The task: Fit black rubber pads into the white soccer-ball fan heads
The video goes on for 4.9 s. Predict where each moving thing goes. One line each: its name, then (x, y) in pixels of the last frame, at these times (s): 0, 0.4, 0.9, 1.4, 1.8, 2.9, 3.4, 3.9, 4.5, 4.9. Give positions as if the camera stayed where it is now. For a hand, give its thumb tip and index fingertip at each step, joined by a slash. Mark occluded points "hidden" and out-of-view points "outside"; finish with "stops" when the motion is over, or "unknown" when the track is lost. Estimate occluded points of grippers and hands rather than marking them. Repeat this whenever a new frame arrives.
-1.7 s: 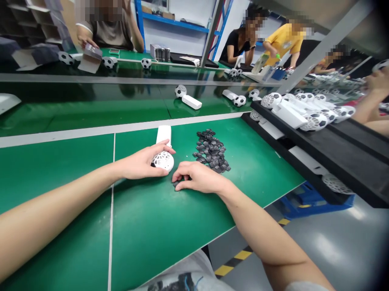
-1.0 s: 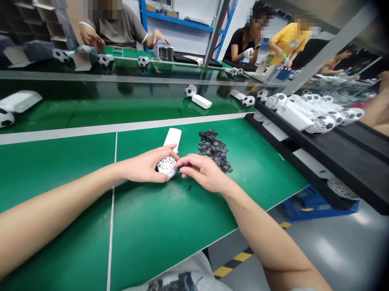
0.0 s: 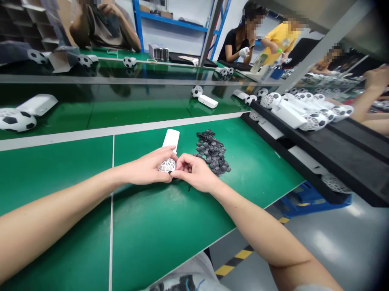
white soccer-ball handheld fan: (169, 152) (170, 159) (173, 159) (175, 167) (175, 165) (175, 160) (161, 93) (199, 103) stops
white soccer-ball handheld fan: hidden hidden hidden outside outside outside outside outside (53, 101) (145, 163)
small black rubber pad: (171, 173) (170, 171) (162, 168) hidden hidden hidden hidden hidden hidden hidden
small black rubber pad: hidden hidden hidden (177, 164) (170, 169) (166, 173) hidden hidden hidden hidden
small black rubber pad: hidden hidden hidden hidden hidden hidden hidden hidden (198, 148) (184, 158)
left hand: (171, 179)/(178, 167) (178, 178)/(176, 163) (171, 173)/(166, 155) (161, 178)/(165, 160) (160, 179)/(166, 161) (164, 176)/(167, 164) (160, 118)/(157, 107) (115, 92)/(108, 83) (78, 112)/(70, 104) (147, 186)/(149, 162)
right hand: (173, 169)/(180, 168) (198, 153)/(200, 153) (201, 153)/(196, 153) (181, 163)/(176, 163) (175, 172)/(170, 173) (166, 172)/(174, 171) (201, 153)/(205, 147) (206, 157)/(203, 156) (201, 148)/(198, 146) (188, 157)/(182, 157)

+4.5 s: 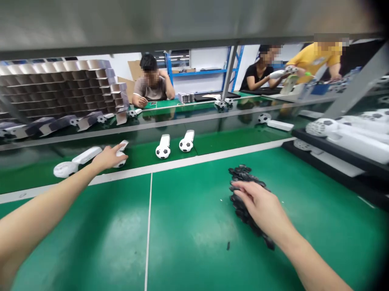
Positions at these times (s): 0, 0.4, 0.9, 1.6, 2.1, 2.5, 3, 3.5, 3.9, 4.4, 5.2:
white soccer-ball handheld fan: (120, 154) (183, 216) (201, 219) (203, 219) (210, 224) (201, 211) (198, 207) (194, 207) (192, 207) (191, 205) (199, 200)
small black rubber pad: (233, 188) (218, 202) (205, 222) (206, 220) (205, 229) (189, 216) (193, 211) stops
small black rubber pad: hidden hidden hidden hidden hidden hidden (217, 215) (221, 211) (213, 217) (208, 218) (206, 218)
left hand: (131, 155)/(126, 149) (181, 233)/(182, 202) (208, 226)/(203, 196) (209, 225)/(205, 198) (207, 235)/(206, 200) (187, 203)/(207, 195) (195, 217)/(208, 190) (200, 222)/(208, 191) (207, 230)/(208, 191) (210, 223)/(207, 195) (211, 226)/(208, 195)
right hand: (237, 189)/(232, 185) (223, 202)/(216, 201) (209, 226)/(204, 224) (209, 221)/(209, 200) (241, 196)/(238, 197) (234, 198)/(234, 196) (221, 216)/(217, 217) (222, 215)/(215, 207) (219, 219)/(209, 222) (209, 220)/(210, 217) (236, 188)/(236, 190)

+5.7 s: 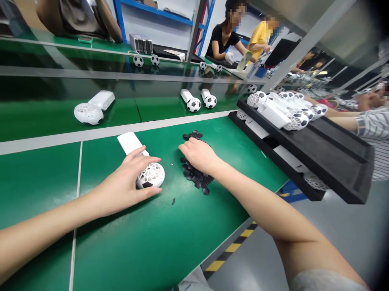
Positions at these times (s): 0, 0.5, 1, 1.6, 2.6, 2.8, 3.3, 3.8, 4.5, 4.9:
white soccer-ball handheld fan: (143, 162) (139, 164) (139, 163) (146, 164) (138, 168) (140, 169) (141, 159) (120, 97) (137, 104) (137, 104)
white soccer-ball handheld fan: (94, 108) (94, 108) (94, 108) (94, 108) (94, 108) (94, 108) (94, 108) (94, 108) (141, 147) (128, 181)
small black rubber pad: hidden (161, 177) (153, 182) (147, 187) hidden hidden hidden hidden hidden hidden
small black rubber pad: hidden hidden hidden (183, 159) (140, 182) (137, 183) (130, 175) hidden hidden hidden
small black rubber pad: hidden hidden hidden hidden hidden hidden hidden hidden (200, 149) (179, 164)
left hand: (161, 190)/(160, 163) (152, 191)/(159, 166) (156, 186)/(160, 171) (153, 192)/(157, 174) (140, 187)/(142, 172) (136, 187)/(141, 175) (128, 172)/(132, 160) (139, 109)/(134, 95) (151, 170)/(155, 152) (111, 194)/(147, 180)
right hand: (185, 151)/(183, 152) (164, 178)/(161, 177) (153, 185)/(160, 180) (189, 155)/(187, 156) (142, 183)/(141, 184) (140, 184)/(144, 184) (166, 167)/(169, 163) (200, 152)/(199, 153) (205, 151)/(200, 149) (182, 163)/(181, 164)

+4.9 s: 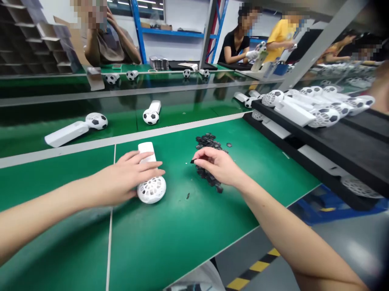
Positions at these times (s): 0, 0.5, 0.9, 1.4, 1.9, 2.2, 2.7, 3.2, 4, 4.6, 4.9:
white soccer-ball handheld fan: (150, 175) (156, 177) (156, 176) (158, 174) (155, 171) (151, 162) (147, 164) (150, 160) (159, 159) (156, 163) (153, 163)
small black rubber pad: (193, 162) (175, 185) (173, 185) (172, 185) (167, 183) (156, 175) (156, 174) hidden hidden hidden hidden
small black rubber pad: hidden hidden hidden hidden hidden hidden hidden hidden (210, 151) (179, 174) (168, 181)
left hand: (138, 185)/(165, 176) (172, 188)/(178, 158) (176, 188)/(179, 164) (175, 188)/(178, 167) (160, 176)/(174, 162) (153, 172)/(170, 156) (172, 183)/(170, 157) (171, 179)/(171, 159) (170, 188)/(174, 164) (166, 186)/(176, 165) (168, 185)/(175, 166)
right hand: (196, 161)/(195, 162) (177, 185)/(176, 186) (173, 187)/(182, 184) (173, 188)/(179, 168) (197, 147)/(196, 147) (200, 147)/(196, 149) (172, 174)/(172, 176) (170, 172)/(176, 171) (212, 152)/(209, 151) (183, 175)/(178, 174) (170, 181)/(172, 181)

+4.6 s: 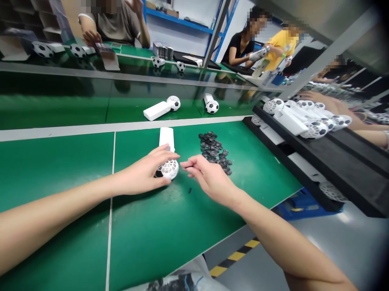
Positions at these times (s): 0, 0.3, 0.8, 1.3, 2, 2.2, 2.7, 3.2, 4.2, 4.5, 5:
small black rubber pad: (184, 168) (172, 175) (172, 174) (171, 175) (167, 175) (160, 175) (145, 174) hidden hidden hidden hidden
small black rubber pad: hidden hidden hidden hidden hidden hidden (169, 168) (159, 171) stops
left hand: (170, 179)/(180, 160) (172, 179)/(179, 160) (174, 178)/(180, 163) (173, 177)/(180, 166) (172, 180)/(178, 167) (166, 178)/(171, 159) (153, 179)/(164, 161) (162, 175)/(164, 161) stops
right hand: (189, 169)/(183, 169) (175, 175)/(176, 175) (170, 176)/(179, 172) (171, 177)/(180, 173) (202, 149)/(201, 150) (206, 149)/(200, 148) (172, 171)/(170, 172) (164, 172)/(163, 173) (165, 174)/(161, 174) (163, 173)/(162, 175) (164, 171)/(169, 171)

